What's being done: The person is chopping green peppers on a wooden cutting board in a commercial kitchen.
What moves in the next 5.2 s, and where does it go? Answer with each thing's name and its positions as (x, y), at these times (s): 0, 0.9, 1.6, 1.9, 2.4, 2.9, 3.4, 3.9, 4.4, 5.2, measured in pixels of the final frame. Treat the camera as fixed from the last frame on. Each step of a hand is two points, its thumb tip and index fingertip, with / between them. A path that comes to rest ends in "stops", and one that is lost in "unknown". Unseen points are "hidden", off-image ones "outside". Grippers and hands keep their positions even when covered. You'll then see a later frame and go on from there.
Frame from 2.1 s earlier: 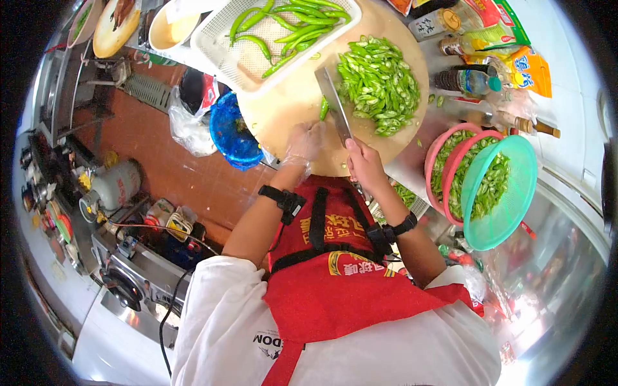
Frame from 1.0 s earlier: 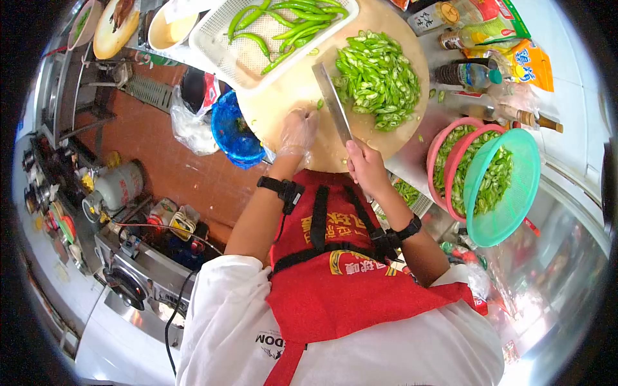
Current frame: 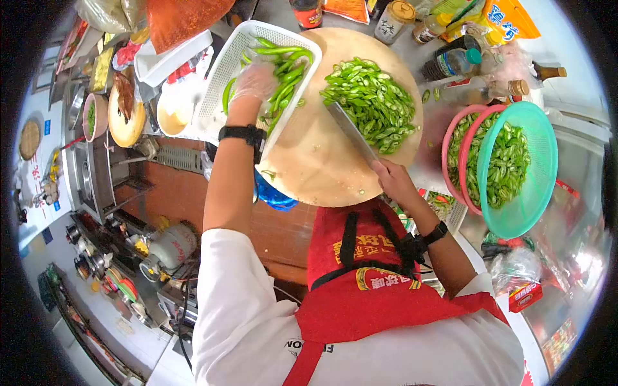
steel cleaver: (351, 131) (335, 134) (332, 135) (333, 139) (330, 139) (331, 141) (327, 144) (325, 149) (328, 152) (348, 132)
left hand: (272, 78)/(273, 71) (325, 185)/(321, 188) (329, 182)/(325, 188) (330, 179)/(326, 186) (331, 174)/(327, 179) (331, 167)/(328, 174) (328, 163)/(326, 169) (329, 161)/(324, 166) (318, 165)/(316, 171) (238, 103)/(233, 101)
right hand: (375, 165)/(374, 165) (358, 170)/(358, 167) (355, 173)/(352, 167) (355, 174)/(354, 169) (355, 175)/(352, 172) (355, 176)/(353, 171) (352, 177)/(349, 172) (351, 181)/(349, 175) (356, 180)/(353, 181) (372, 165)/(369, 171)

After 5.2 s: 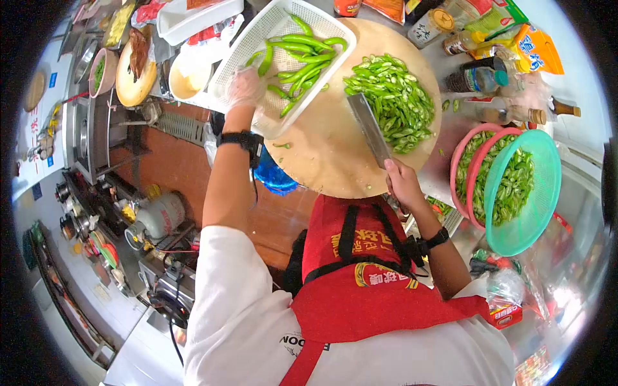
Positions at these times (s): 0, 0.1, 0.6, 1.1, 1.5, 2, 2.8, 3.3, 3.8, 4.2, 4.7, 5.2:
steel cleaver: (368, 125) (368, 126) (338, 142) (328, 158) (299, 161) (334, 143) (355, 122) (353, 125) (351, 126) (348, 127) (346, 133) (371, 126)
long green pepper: (267, 59) (266, 60) (306, 152) (306, 167) (255, 187) (309, 157) (349, 137) (347, 136) (344, 134) (342, 135) (339, 138) hidden
left hand: (260, 76)/(255, 73) (261, 78)/(254, 75) (305, 176)/(302, 170) (303, 186)/(304, 182) (267, 203)/(267, 196) (310, 176)/(311, 172) (343, 157)/(343, 154) (344, 152)/(343, 151) (343, 147)/(341, 148) (340, 145)/(338, 147) (337, 144)/(333, 148) (261, 140)/(258, 133)
right hand: (387, 162)/(382, 168) (387, 162)/(383, 169) (370, 174)/(367, 183) (357, 188)/(357, 179) (329, 195)/(333, 179) (362, 173)/(361, 179) (371, 163)/(368, 156) (372, 164)/(367, 163) (369, 166)/(365, 163) (368, 170)/(363, 165) (367, 171)/(363, 166) (392, 162)/(387, 165)

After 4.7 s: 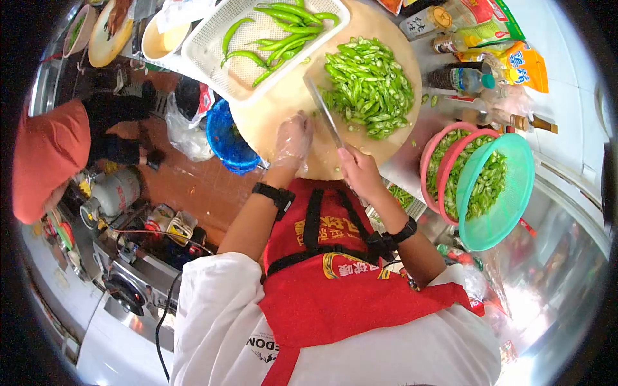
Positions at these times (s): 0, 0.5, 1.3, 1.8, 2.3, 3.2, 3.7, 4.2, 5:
steel cleaver: (323, 109) (350, 105) (351, 108) (332, 101) (324, 97) (325, 106) (325, 109) (324, 114) (330, 117)
long green pepper: hidden hidden (280, 6) (312, 117) (315, 123) (316, 119) (315, 117) (314, 117) hidden
left hand: (310, 120)/(305, 124) (230, 106)/(228, 98) (267, 23)/(261, 8) (311, 148)/(308, 154) (308, 150)/(306, 157) (311, 137)/(309, 141) (311, 132)/(309, 134) (309, 130)/(308, 134) (280, 132)/(280, 129)
right hand: (341, 150)/(336, 146) (368, 145)/(360, 148) (364, 149)/(359, 145) (349, 140)/(341, 140) (339, 142)/(335, 137) (342, 148)/(335, 154) (341, 151)/(334, 153) (339, 153)/(332, 152) (354, 154)/(347, 168)

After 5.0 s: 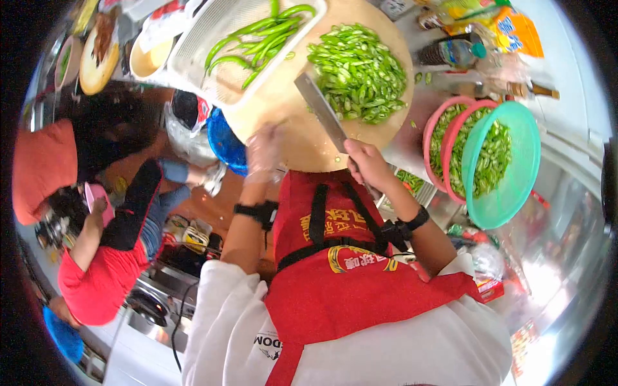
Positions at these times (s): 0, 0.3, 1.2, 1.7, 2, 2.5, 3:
steel cleaver: (320, 108) (424, 93) (388, 122) (372, 104) (388, 108) (527, 198) (535, 168)
heap of sliced green peppers: (358, 73) (358, 73) (359, 71) (361, 66) (379, 72) (549, 180) (538, 196)
left hand: (275, 130)/(274, 127) (269, 139)/(253, 121) (363, 103)/(354, 72) (373, 113)/(365, 80) (386, 122)/(382, 85) (535, 206)/(554, 170) (426, 56)/(422, 24)
right hand: (349, 142)/(344, 157) (410, 129)/(415, 119) (372, 157)/(368, 162) (346, 143)/(344, 147) (357, 158)/(355, 166) (493, 220)/(488, 222) (510, 220)/(505, 211)

